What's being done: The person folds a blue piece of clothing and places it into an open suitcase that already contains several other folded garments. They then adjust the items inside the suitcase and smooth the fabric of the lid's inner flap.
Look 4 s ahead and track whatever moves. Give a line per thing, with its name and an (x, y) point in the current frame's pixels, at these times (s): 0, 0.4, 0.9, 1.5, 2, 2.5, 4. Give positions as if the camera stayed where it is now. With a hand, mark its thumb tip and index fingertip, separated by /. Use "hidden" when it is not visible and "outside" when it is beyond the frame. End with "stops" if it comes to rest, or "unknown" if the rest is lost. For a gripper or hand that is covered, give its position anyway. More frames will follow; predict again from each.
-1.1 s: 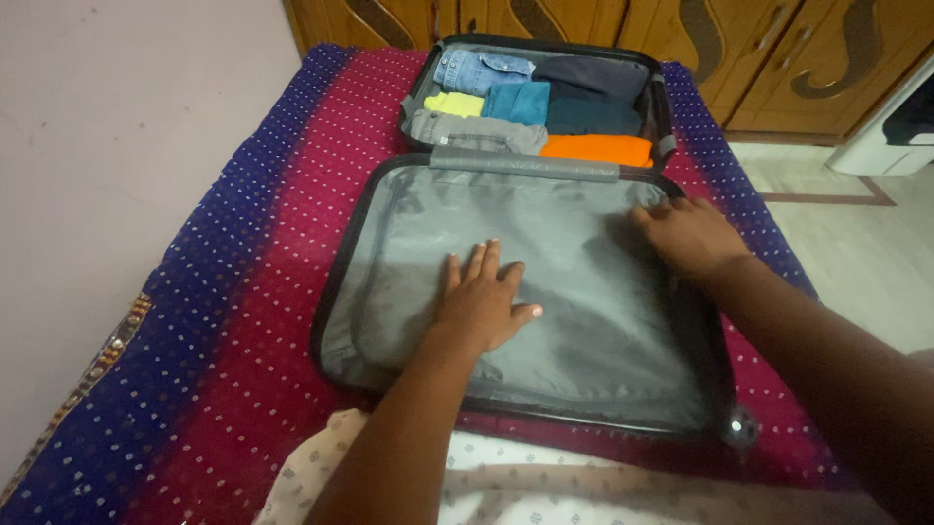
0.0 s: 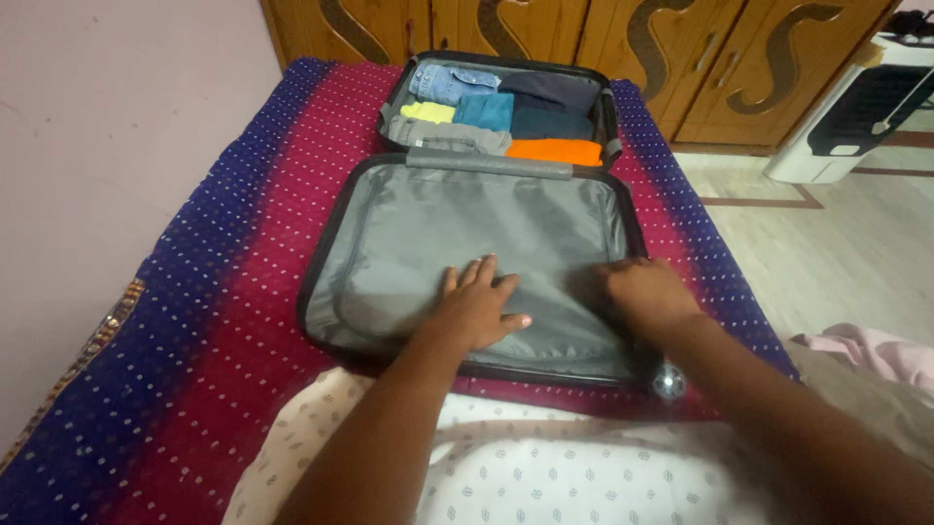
open black suitcase with grey lining: (485, 211) (485, 211) (491, 213) (498, 219) (506, 220) (524, 226) (518, 224)
left hand: (526, 320)/(515, 273) (517, 322)/(506, 276) (534, 327)/(521, 289) (547, 411)/(542, 374) (574, 388)/(561, 379) (614, 411)/(601, 402) (578, 355)/(578, 349)
right hand: (625, 301)/(610, 279) (628, 317)/(616, 310) (631, 329)/(626, 325) (634, 346)/(624, 339) (646, 349)/(638, 342) (654, 361)/(659, 347) (594, 358)/(595, 346)

